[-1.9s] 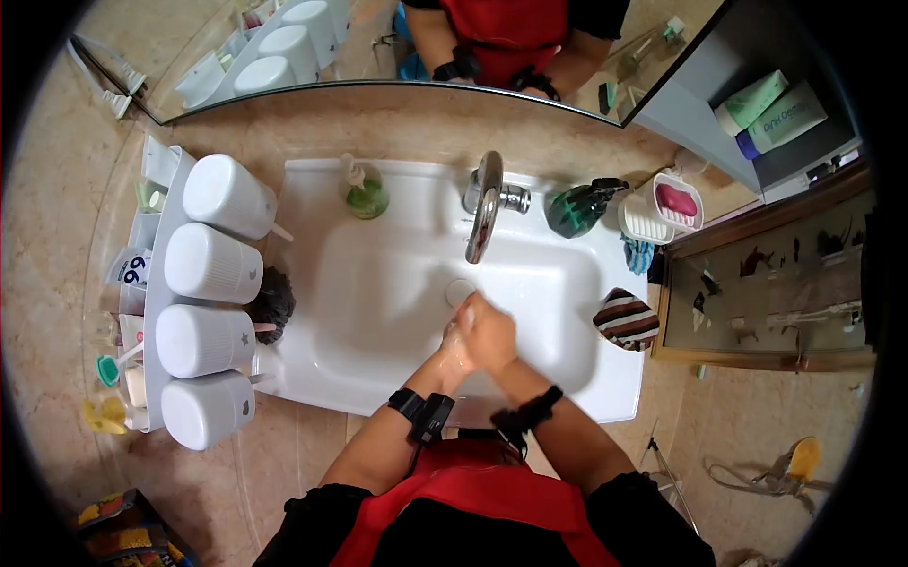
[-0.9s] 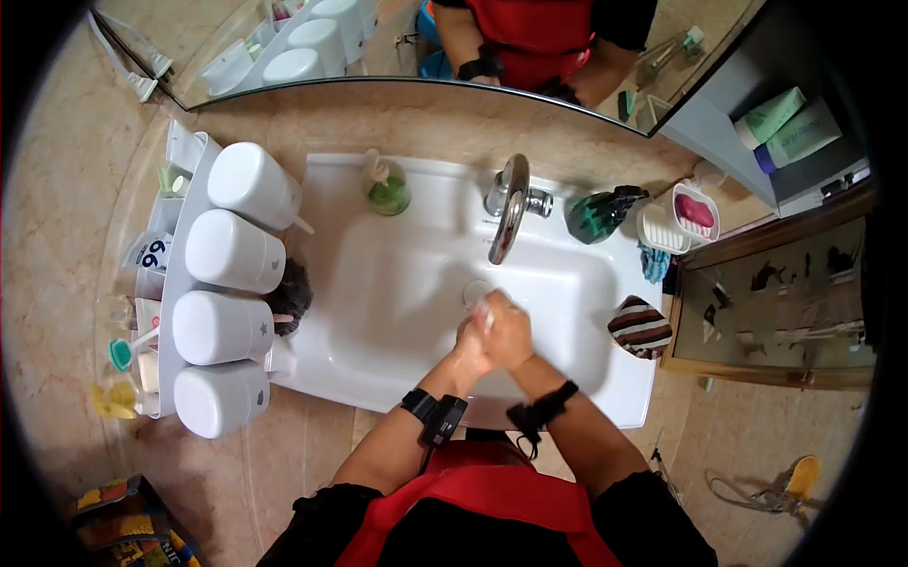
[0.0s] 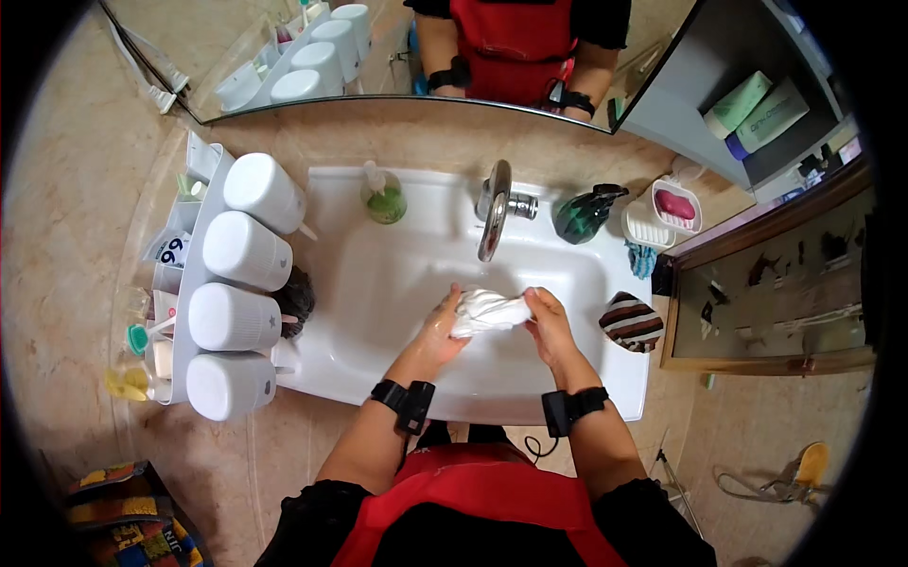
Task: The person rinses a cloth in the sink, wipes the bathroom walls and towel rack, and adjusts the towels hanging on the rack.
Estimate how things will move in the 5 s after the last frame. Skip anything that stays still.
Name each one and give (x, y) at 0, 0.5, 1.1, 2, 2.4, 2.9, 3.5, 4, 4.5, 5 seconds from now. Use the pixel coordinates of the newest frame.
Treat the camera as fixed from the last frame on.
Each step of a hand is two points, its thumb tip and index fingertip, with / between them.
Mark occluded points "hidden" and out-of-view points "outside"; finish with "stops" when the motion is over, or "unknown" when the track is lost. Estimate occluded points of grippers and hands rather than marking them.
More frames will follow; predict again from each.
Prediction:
small white cloth: (490, 312) (513, 323) (530, 315) (480, 320) (496, 328) (513, 315) (512, 325) (519, 304) (515, 297) (491, 299)
left hand: (461, 290)/(476, 296) (508, 321)/(502, 303) (511, 327)/(513, 297) (493, 292)/(512, 300) (492, 306)/(507, 312) (475, 287)/(490, 297) (508, 287)/(514, 289) (505, 305)/(504, 290) (481, 283)/(491, 292) (489, 291)/(507, 291)
right hand: (527, 292)/(520, 301) (517, 306)/(513, 295) (547, 314)/(539, 290) (480, 298)/(488, 298) (490, 299)/(495, 296) (545, 290)/(542, 288) (509, 296)/(506, 280) (547, 276)/(543, 270) (526, 309)/(527, 276) (481, 296)/(494, 291)

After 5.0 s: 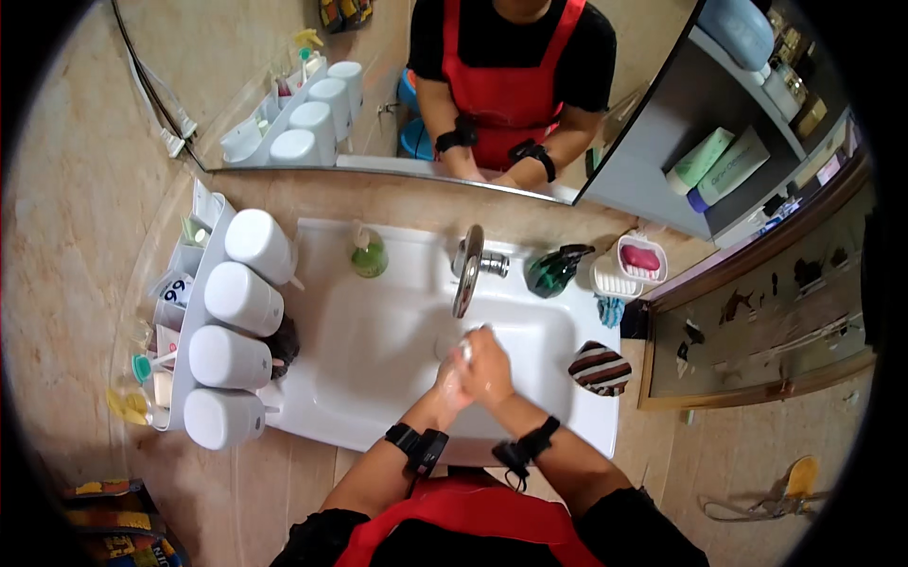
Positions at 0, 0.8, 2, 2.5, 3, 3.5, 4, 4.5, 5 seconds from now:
small white cloth: (465, 350) (479, 337) (433, 355) (448, 360) (462, 365) (464, 344) (468, 342) (473, 327) (429, 341)
left hand: (463, 342)/(480, 342) (478, 339)/(489, 336) (444, 340)/(461, 342) (456, 350)/(475, 349) (439, 324)/(449, 334) (468, 323)/(462, 312) (470, 322)/(466, 309) (470, 325)/(463, 313) (401, 327)/(397, 322)
right hand: (456, 348)/(468, 343) (488, 352)/(495, 329) (430, 379)/(425, 354) (449, 359)/(452, 348) (487, 351)/(492, 346) (479, 302)/(475, 288) (475, 329)/(470, 324) (490, 322)/(490, 315) (468, 342)/(466, 327)

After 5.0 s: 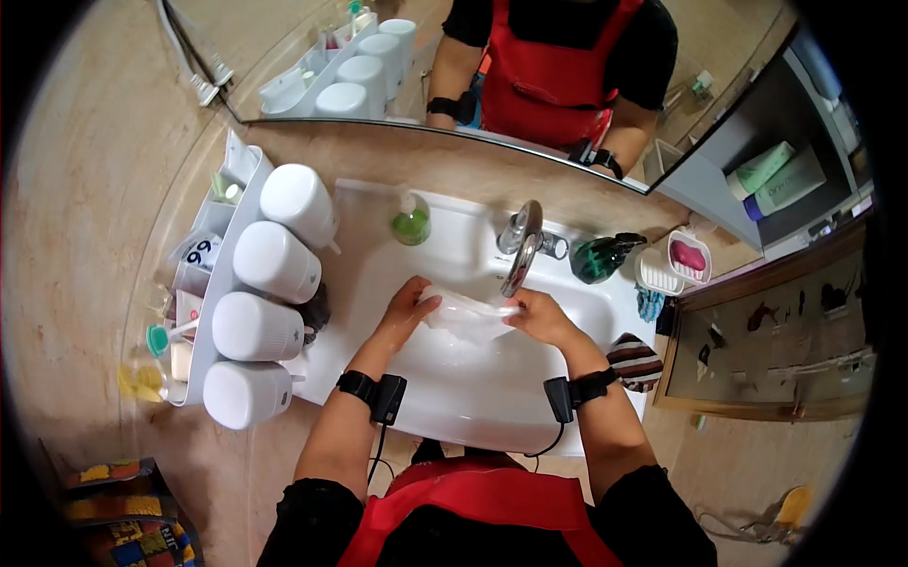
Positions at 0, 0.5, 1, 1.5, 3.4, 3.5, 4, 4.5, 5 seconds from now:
small white cloth: (467, 316) (493, 317) (484, 325) hidden (488, 303) (488, 300) (493, 311) (479, 318) hidden
left hand: (440, 300)/(435, 293) (481, 304)/(478, 296) (461, 290)/(493, 292) (470, 306)/(494, 305) (464, 295)/(466, 291) (463, 293)/(465, 288) (508, 311)/(498, 290) (473, 303)/(478, 298) (479, 295)/(493, 304)
right hand: (506, 321)/(506, 306) (504, 313)/(504, 290) (471, 320)/(472, 307) (460, 321)/(469, 308) (512, 303)/(516, 299) (513, 304)/(517, 300) (493, 288)/(489, 271) (505, 310)/(504, 287) (469, 312)/(476, 300)

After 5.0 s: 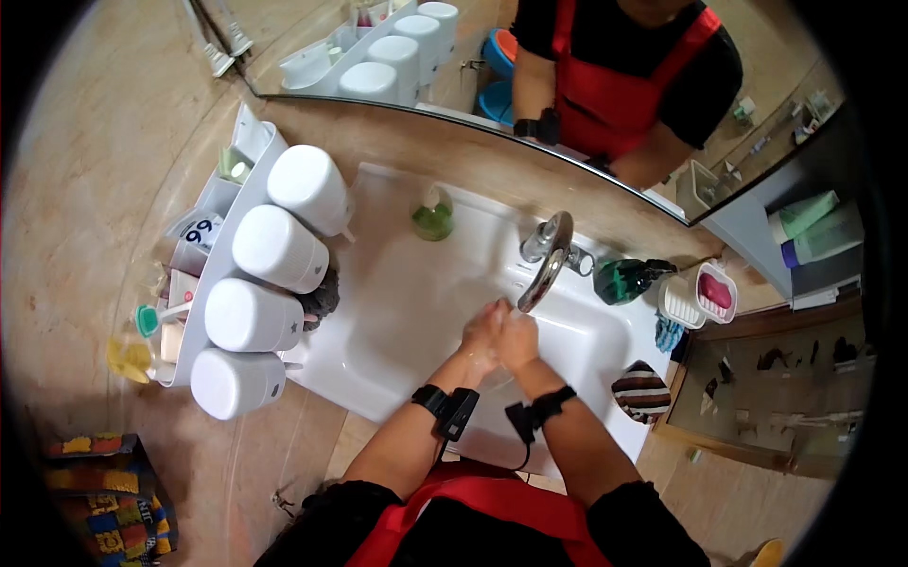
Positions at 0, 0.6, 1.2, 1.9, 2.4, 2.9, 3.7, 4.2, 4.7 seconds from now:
left hand: (495, 300)/(508, 311) (511, 318)/(519, 318) (494, 310)/(504, 321) (481, 289)/(502, 297) (496, 307)/(514, 313) (480, 290)/(494, 299) (502, 313)/(512, 321) (489, 338)/(489, 327) (489, 309)/(501, 309)
right hand: (483, 317)/(491, 306) (485, 313)/(494, 314) (503, 320)/(506, 302) (488, 321)/(491, 308) (492, 310)/(504, 304) (504, 312)/(502, 288) (514, 299)/(519, 292) (546, 292)/(537, 282) (511, 336)/(510, 311)

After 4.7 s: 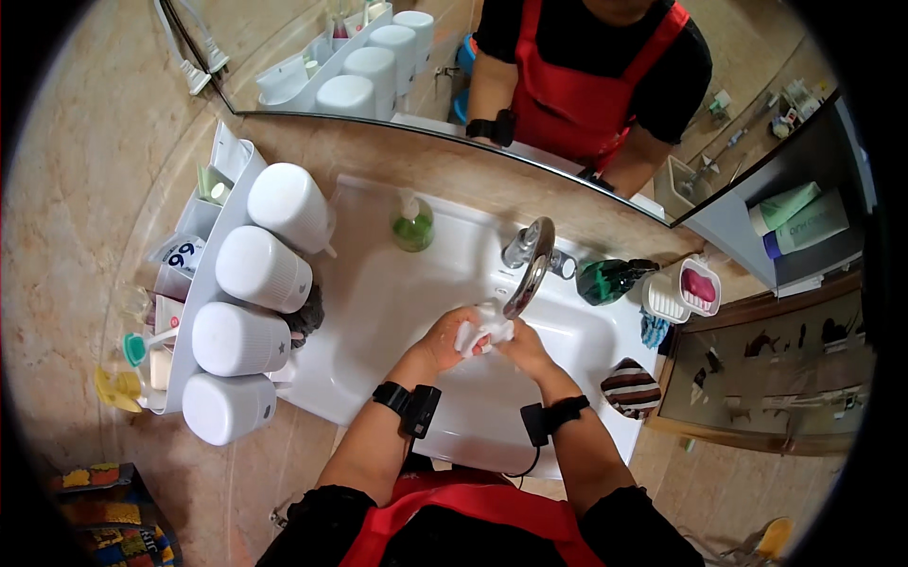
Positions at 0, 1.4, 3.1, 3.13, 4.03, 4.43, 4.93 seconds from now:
small white cloth: (484, 329) (487, 341) (483, 328) (474, 328) (483, 316) (463, 340) (487, 347)
left hand: (474, 317)/(485, 316) (475, 307)/(500, 320) (481, 310)/(494, 318) (473, 302)/(495, 312) (460, 293)/(485, 297) (482, 314)/(496, 310) (481, 313)/(497, 320)
right hand: (497, 341)/(494, 317) (483, 363)/(483, 343) (492, 331)/(486, 322) (486, 334)/(480, 331) (490, 336)/(489, 319) (460, 342)/(462, 333) (482, 320)/(491, 317)

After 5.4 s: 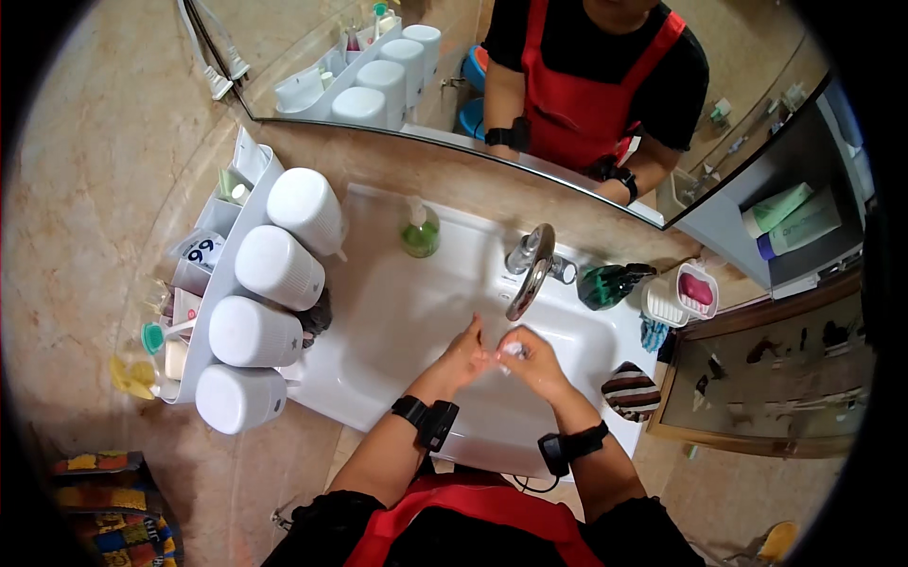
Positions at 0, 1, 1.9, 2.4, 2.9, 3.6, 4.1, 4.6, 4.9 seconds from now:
small white cloth: (511, 352) (489, 334) (495, 331) (491, 330) (487, 330) (466, 342) (452, 351) (437, 342) (445, 345)
left hand: (479, 317)/(496, 333) (469, 318)/(469, 304) (467, 312)/(476, 316) (487, 316)/(501, 317) (472, 331)/(475, 339) (479, 323)/(491, 323) (452, 332)/(453, 330) (435, 325)/(436, 326) (443, 326)/(442, 327)
right hand: (496, 359)/(499, 348) (516, 316)/(512, 311) (525, 317)/(526, 298) (483, 318)/(491, 313) (520, 302)/(523, 301) (481, 327)/(479, 316) (528, 285)/(520, 278) (542, 281)/(538, 280) (480, 327)/(473, 322)

